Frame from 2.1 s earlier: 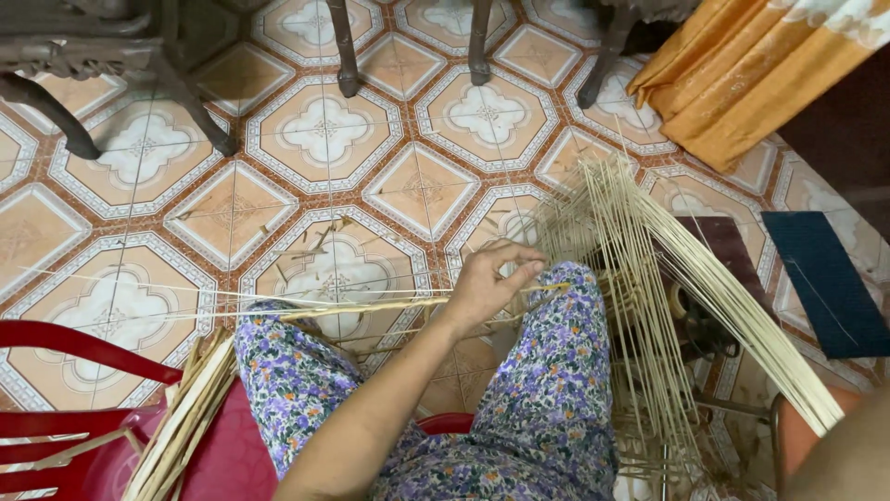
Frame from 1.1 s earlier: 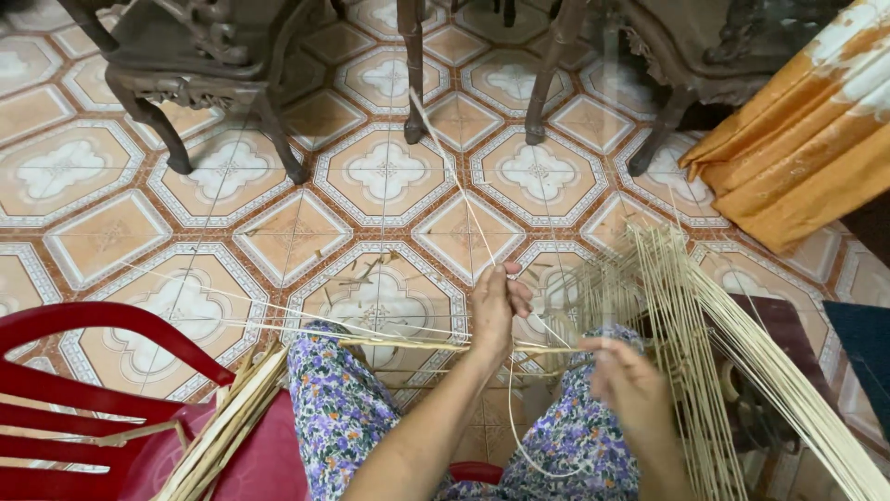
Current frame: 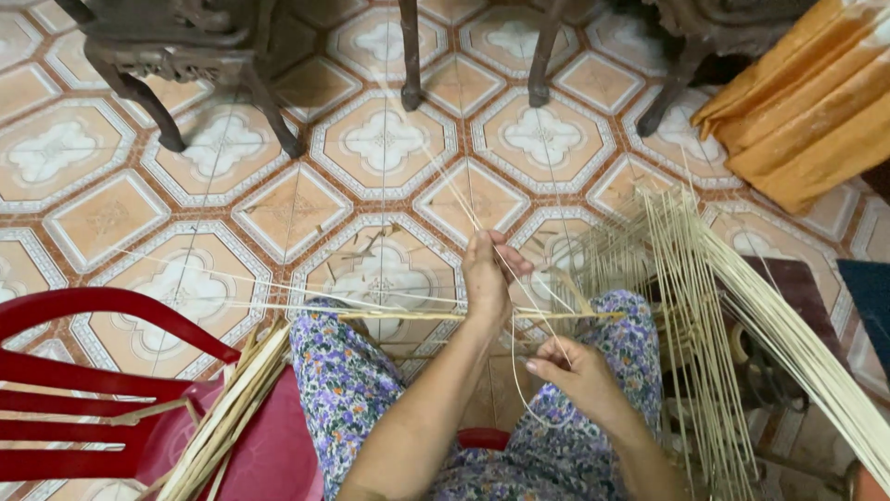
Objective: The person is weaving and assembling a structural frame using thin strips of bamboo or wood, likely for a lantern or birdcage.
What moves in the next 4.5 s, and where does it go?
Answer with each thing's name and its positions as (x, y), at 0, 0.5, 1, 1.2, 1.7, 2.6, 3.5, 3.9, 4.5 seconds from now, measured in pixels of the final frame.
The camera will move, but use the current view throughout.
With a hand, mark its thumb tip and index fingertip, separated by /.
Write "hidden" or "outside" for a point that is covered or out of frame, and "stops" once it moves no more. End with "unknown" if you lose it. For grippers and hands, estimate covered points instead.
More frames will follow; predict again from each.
long thin bamboo strip: (551, 334) (603, 339) hidden hidden hidden hidden hidden hidden (642, 297)
left hand: (484, 234)/(505, 239) (463, 230)/(485, 231) (600, 297)/(558, 312) (599, 309)/(582, 305) (601, 306)/(611, 302) (586, 322)/(587, 299) (586, 317)/(594, 302) (592, 317)/(593, 306) (581, 315)/(591, 314)
right hand: (538, 359)/(540, 364) (654, 366)/(652, 362) unknown

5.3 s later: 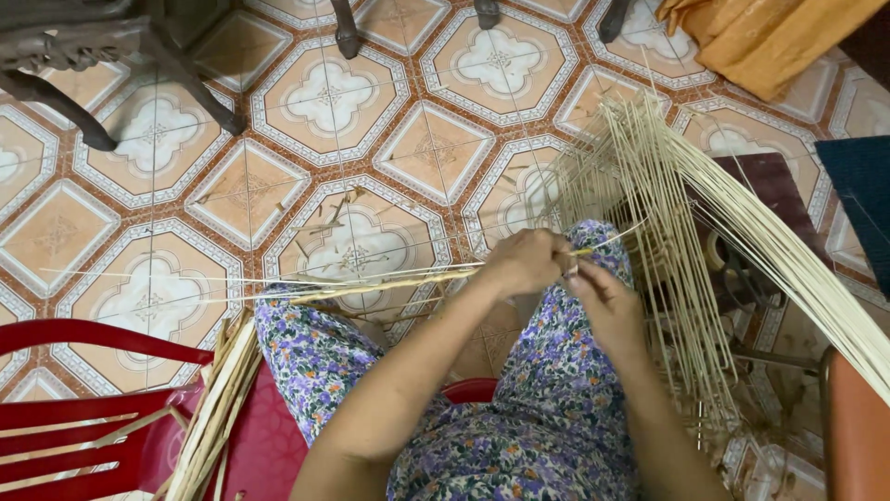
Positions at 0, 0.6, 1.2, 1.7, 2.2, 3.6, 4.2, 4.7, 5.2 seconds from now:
long thin bamboo strip: (617, 235) (588, 168) (568, 153) (608, 118) (526, 121) (661, 118) (592, 110) (674, 136) (668, 162)
left hand: (567, 264)/(562, 268) (575, 223)/(577, 226) (585, 251)/(570, 234) (581, 235)/(576, 229) (568, 232)/(577, 235) (581, 256)/(574, 247) (578, 250)/(572, 245) (573, 251)/(573, 238) (583, 259)/(567, 248)
right hand: (583, 277)/(577, 268) (610, 288)/(606, 277) (603, 237)/(599, 228) (583, 276)/(592, 259) (574, 279)/(588, 264) (601, 255)/(598, 251) (630, 278)/(617, 288) (576, 232)/(564, 223) (580, 284)/(569, 283)

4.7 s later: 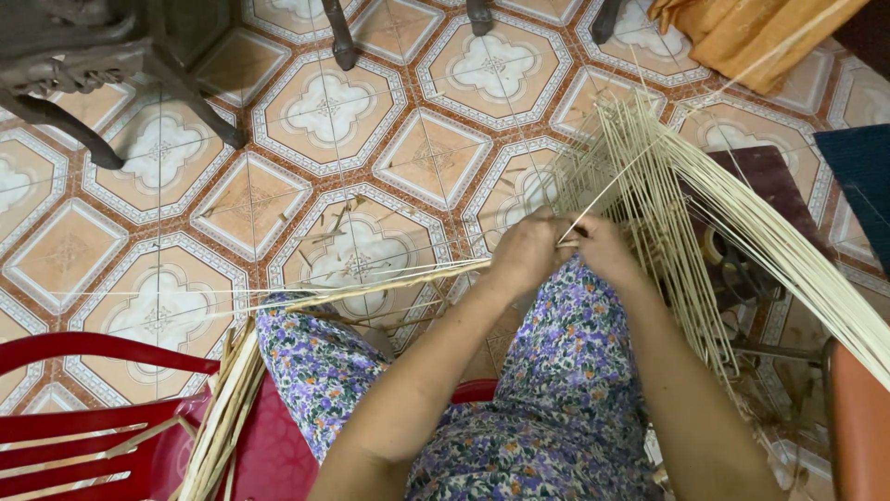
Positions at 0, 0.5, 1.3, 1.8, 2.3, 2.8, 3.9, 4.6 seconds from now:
long thin bamboo strip: (667, 132) (662, 159) (661, 173) (665, 172) (664, 172) (667, 193) (631, 342) (699, 272)
left hand: (570, 251)/(570, 237) (579, 259)/(563, 248) (571, 261)/(572, 245) (573, 258)/(567, 237) (579, 264)/(568, 256) (579, 272)/(582, 240) (591, 318)/(612, 300) (538, 252)/(539, 251)
right hand: (573, 231)/(561, 223) (578, 284)/(567, 283) (594, 233)/(589, 228) (588, 251)/(575, 244) (586, 267)/(591, 255) (616, 265)/(621, 263) (602, 264)/(584, 270) (584, 257)/(579, 240)

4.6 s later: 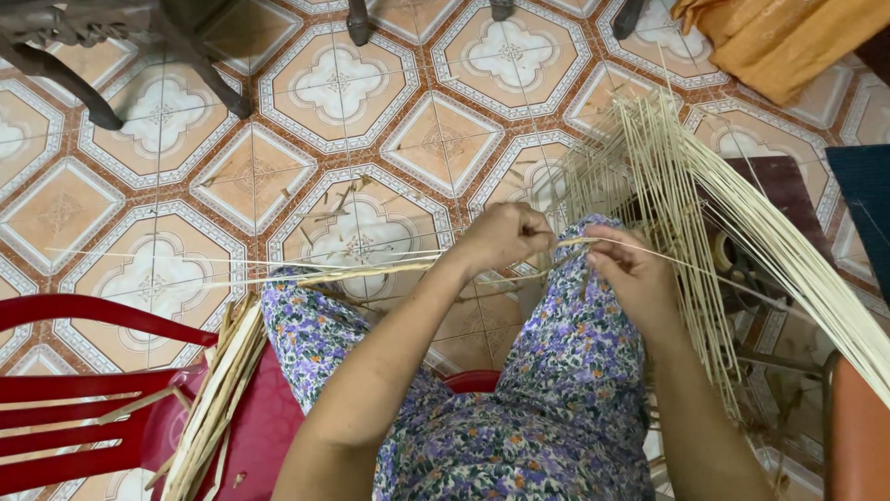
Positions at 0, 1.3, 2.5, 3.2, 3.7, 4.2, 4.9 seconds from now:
long thin bamboo strip: (709, 274) (654, 383) (634, 392) (596, 405) (596, 407) (581, 407) (578, 414)
left hand: (549, 246)/(549, 245) (536, 294)/(536, 281) (511, 253)/(509, 240) (519, 267)/(518, 273) (520, 268)/(517, 273) (509, 310)/(494, 311) (498, 241)/(508, 246)
right hand: (595, 254)/(590, 236) (601, 276)/(587, 267) (592, 277)/(568, 285) (548, 262)/(535, 260) (552, 268)/(534, 267) (524, 284)/(514, 292) (530, 286)/(515, 283)

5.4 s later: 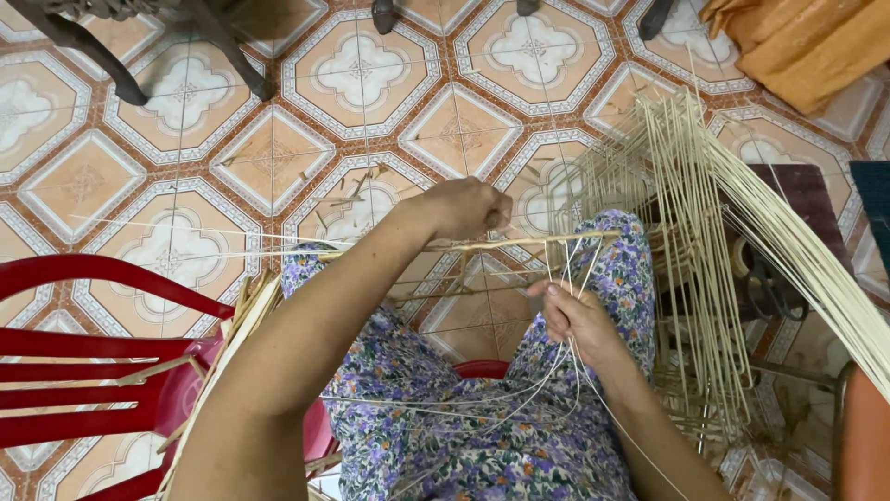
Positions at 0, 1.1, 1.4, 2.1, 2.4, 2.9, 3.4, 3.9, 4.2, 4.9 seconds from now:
long thin bamboo strip: (609, 411) (601, 410) (602, 415) (602, 411) (599, 411) (576, 414) (593, 420) (599, 429) (603, 435) (593, 433)
left hand: (494, 222)/(501, 228) (515, 264)/(532, 240) (503, 245)/(509, 254) (481, 227)/(481, 221) (509, 315)/(507, 300) (487, 236)/(518, 228) (470, 225)/(459, 227) (481, 233)/(473, 234) (471, 251)/(469, 244) (487, 322)/(487, 312)
right hand: (552, 286)/(532, 294) (550, 292)/(544, 305) (551, 295)/(545, 309) (551, 289)/(541, 305) (538, 294)/(517, 299) (528, 295)/(513, 306) (532, 297)/(517, 309) (534, 297)/(518, 308) (535, 296)/(518, 305) (522, 301)/(502, 300)

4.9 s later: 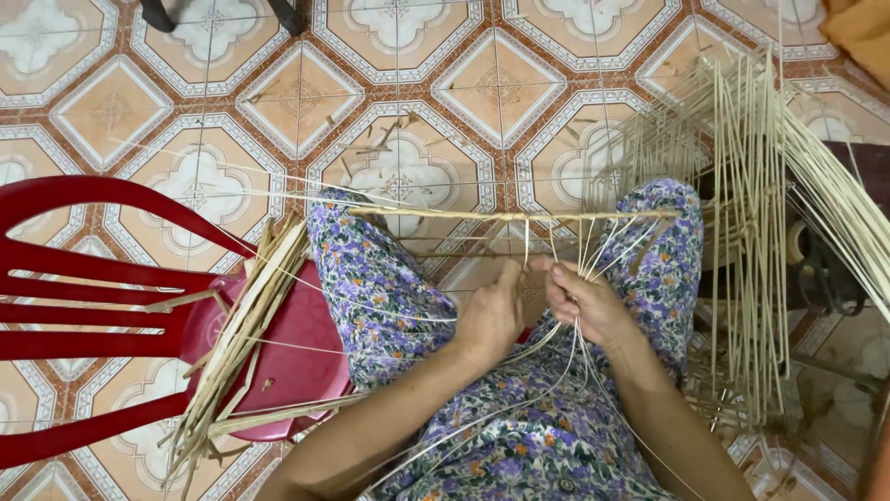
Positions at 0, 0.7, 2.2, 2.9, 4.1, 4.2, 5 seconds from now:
long thin bamboo strip: (615, 406) (603, 394) (601, 389) (590, 395) hidden hidden hidden
left hand: (517, 285)/(518, 275) (480, 174)/(473, 173) (476, 218)/(466, 226) (492, 236)/(498, 236) (444, 196)/(440, 194) (445, 192)/(439, 190) (506, 229)/(492, 227)
right hand: (555, 267)/(532, 265) (542, 251)/(534, 252) (544, 253)/(535, 265) (542, 254)/(529, 257) (513, 248)/(505, 252) (513, 247)/(506, 252) (500, 262)/(493, 251)

